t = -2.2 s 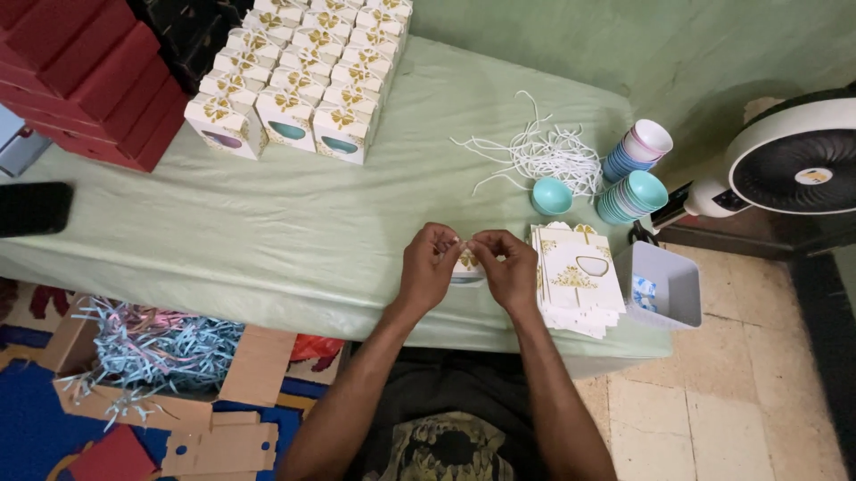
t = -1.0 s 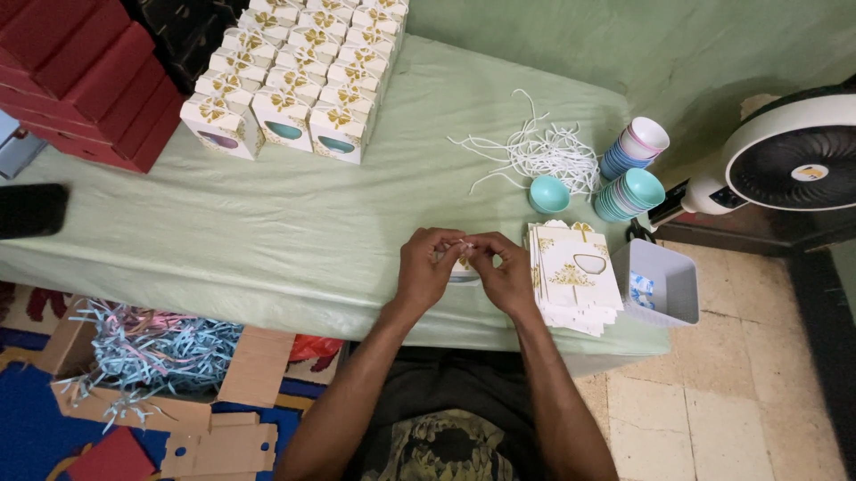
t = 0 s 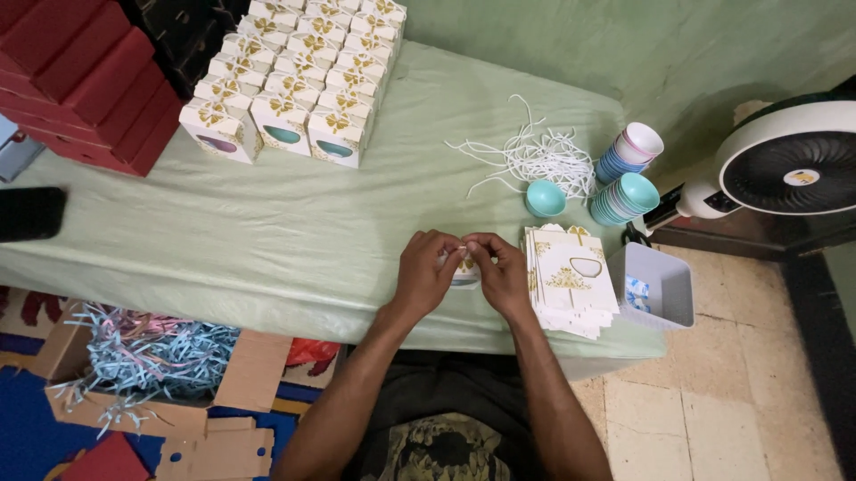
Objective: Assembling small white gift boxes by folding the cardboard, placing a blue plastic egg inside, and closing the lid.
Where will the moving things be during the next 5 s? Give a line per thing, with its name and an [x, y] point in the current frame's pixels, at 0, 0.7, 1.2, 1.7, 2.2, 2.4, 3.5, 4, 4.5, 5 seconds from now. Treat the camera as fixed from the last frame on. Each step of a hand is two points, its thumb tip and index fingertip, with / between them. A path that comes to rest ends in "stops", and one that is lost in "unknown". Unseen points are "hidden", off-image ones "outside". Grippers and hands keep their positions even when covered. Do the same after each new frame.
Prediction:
closed white and gold gift box: [464, 270] [463, 270] [462, 272] [462, 273] [459, 270] [459, 270] [458, 267] [460, 267] [449, 256] [407, 225]
left hand: [464, 252]/[460, 249] [461, 252]/[458, 253] [463, 253]/[459, 254] [464, 253]/[463, 258] [461, 254]/[459, 256] [461, 254]/[460, 256] [453, 248]/[452, 250] [450, 249]/[447, 242] [440, 263]/[414, 237] [426, 252]/[369, 208]
right hand: [471, 243]/[462, 240] [466, 249]/[462, 248] [466, 255]/[467, 255] [469, 256]/[469, 260] [460, 262]/[467, 255] [459, 262]/[468, 247] [468, 258]/[473, 259] [465, 269]/[478, 250] [450, 280]/[486, 246] [423, 297]/[450, 247]

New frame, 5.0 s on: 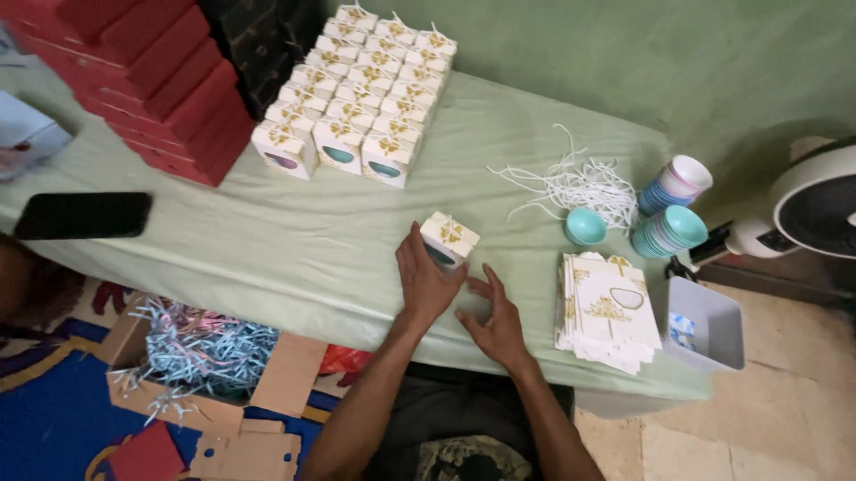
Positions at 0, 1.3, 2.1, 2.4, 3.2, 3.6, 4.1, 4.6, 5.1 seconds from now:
closed white and gold gift box: [448, 242] [327, 168] [330, 164] [327, 164] [326, 162] [327, 164] [330, 165] [351, 162] [351, 162]
left hand: [464, 268]/[413, 223] [355, 188]/[311, 173] [348, 192]/[310, 173] [351, 191]/[311, 173] [350, 190]/[309, 172] [351, 189]/[310, 172] [353, 193]/[311, 174] [392, 246]/[348, 221] [501, 299]/[492, 273]
right hand: [459, 313]/[488, 265] [454, 313]/[460, 291] [452, 313]/[457, 292] [454, 312]/[459, 293] [455, 312]/[459, 291] [454, 312]/[459, 292] [455, 311]/[459, 293] [471, 319]/[475, 300] [603, 304]/[625, 289]

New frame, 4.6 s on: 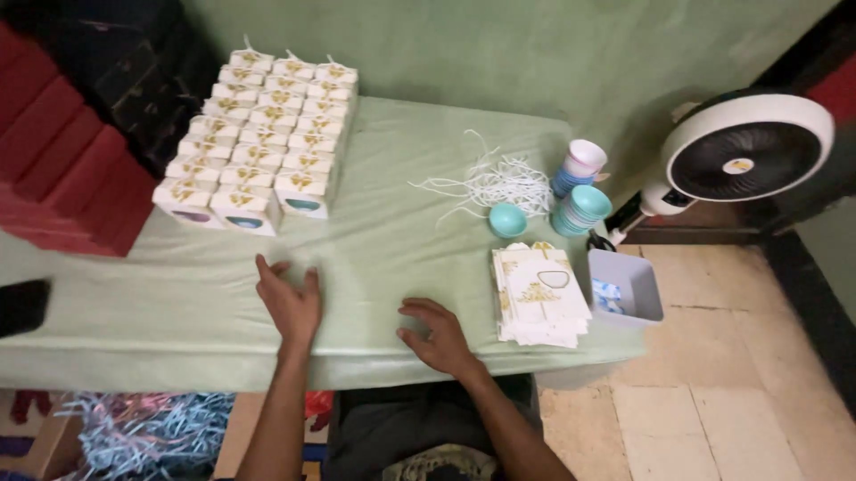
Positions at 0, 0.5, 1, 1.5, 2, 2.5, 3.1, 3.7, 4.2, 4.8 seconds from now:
foldable white and gold box blank: [543, 290] [543, 290] [531, 281] [533, 275] [577, 250] [518, 324] [455, 339] stops
left hand: [310, 272]/[258, 255] [428, 303]/[416, 280] [423, 301]/[412, 284] [421, 302]/[412, 286] [421, 300]/[412, 286] [444, 337]/[428, 289] [460, 366]/[430, 290] [457, 356]/[438, 302] stops
right hand: [400, 329]/[401, 310] [515, 290]/[534, 272] [485, 287]/[535, 248] [496, 285]/[545, 244] [541, 276]/[599, 235] [491, 362]/[541, 304] [448, 377]/[480, 314] [445, 371]/[471, 318] [444, 371]/[468, 319] [444, 369]/[464, 324]

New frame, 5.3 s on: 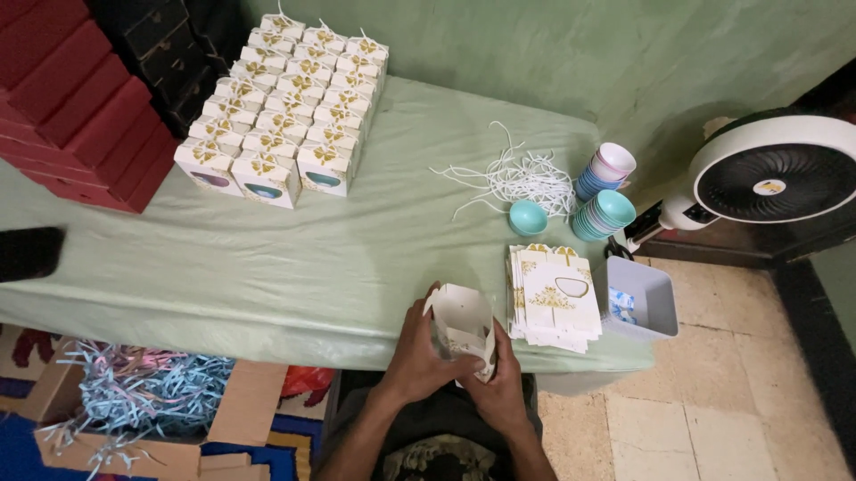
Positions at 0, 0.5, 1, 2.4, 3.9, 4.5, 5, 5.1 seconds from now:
foldable white and gold box blank: [463, 330] [454, 329] [450, 335] [453, 291] [476, 333] [485, 342] [480, 333] [480, 334]
left hand: [481, 361]/[438, 284] [476, 353]/[437, 283] [461, 339]/[434, 282] [444, 314]/[458, 316] [490, 377]/[453, 287] [495, 383]/[475, 300] [495, 377]/[453, 291] [495, 375]/[454, 297]
right hand: [461, 360]/[488, 314] [446, 372]/[493, 312] [451, 378]/[495, 311] [442, 377]/[526, 329] [475, 386]/[521, 316] [480, 372]/[518, 314] [476, 377]/[503, 314] [482, 377]/[486, 320]

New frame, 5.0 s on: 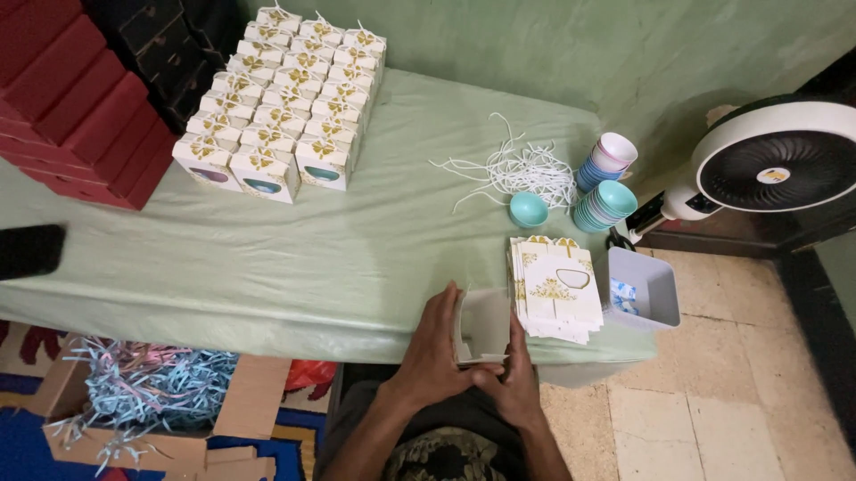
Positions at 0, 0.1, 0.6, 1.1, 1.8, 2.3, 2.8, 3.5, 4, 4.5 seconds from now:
foldable white and gold box blank: [481, 326] [481, 327] [469, 321] [458, 268] [471, 269] [455, 270] [445, 265] [459, 265] [458, 272] [457, 275]
left hand: [496, 370]/[453, 285] [496, 368]/[455, 290] [487, 354]/[451, 285] [475, 303]/[441, 235] [438, 263]/[425, 242] [436, 257]/[434, 243] [429, 254]/[439, 241] [438, 246]/[440, 236] [436, 258]/[438, 248] [431, 267]/[432, 255]
right hand: [477, 370]/[504, 308] [483, 370]/[487, 313] [509, 328]/[476, 307] [476, 279]/[473, 266] [479, 280]/[479, 261] [466, 291]/[466, 265] [464, 277]/[467, 259] [478, 282]/[481, 262] [489, 292]/[488, 267] [440, 309]/[460, 295]

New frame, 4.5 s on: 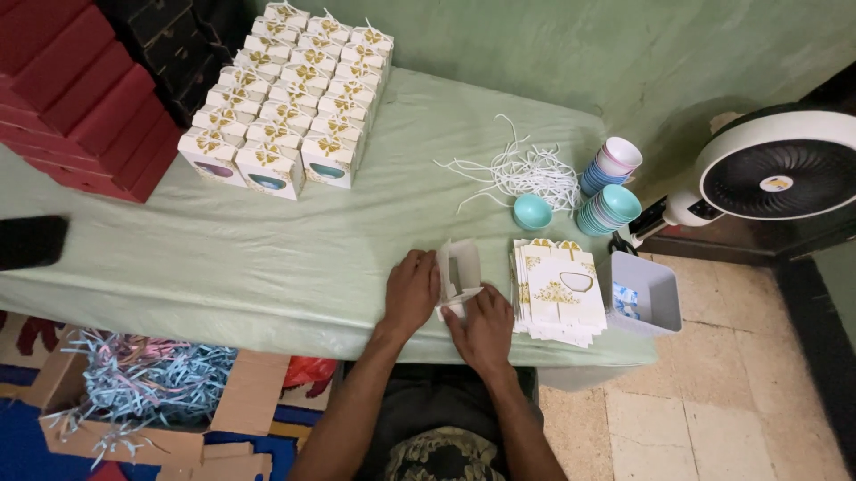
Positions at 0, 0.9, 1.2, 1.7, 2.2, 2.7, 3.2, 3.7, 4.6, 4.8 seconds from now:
left hand: [434, 267]/[435, 255] [436, 272]/[428, 236] [464, 303]/[448, 243] [470, 302]/[457, 247] [468, 297]/[460, 248] [470, 297]/[461, 249] stops
right hand: [442, 310]/[462, 296] [438, 311]/[471, 285] [448, 314]/[473, 286] [449, 314]/[475, 283] [464, 300]/[480, 263] [456, 257]/[474, 224] [469, 280]/[480, 247] [463, 271]/[463, 256] [467, 271]/[474, 272] [467, 272]/[475, 272]

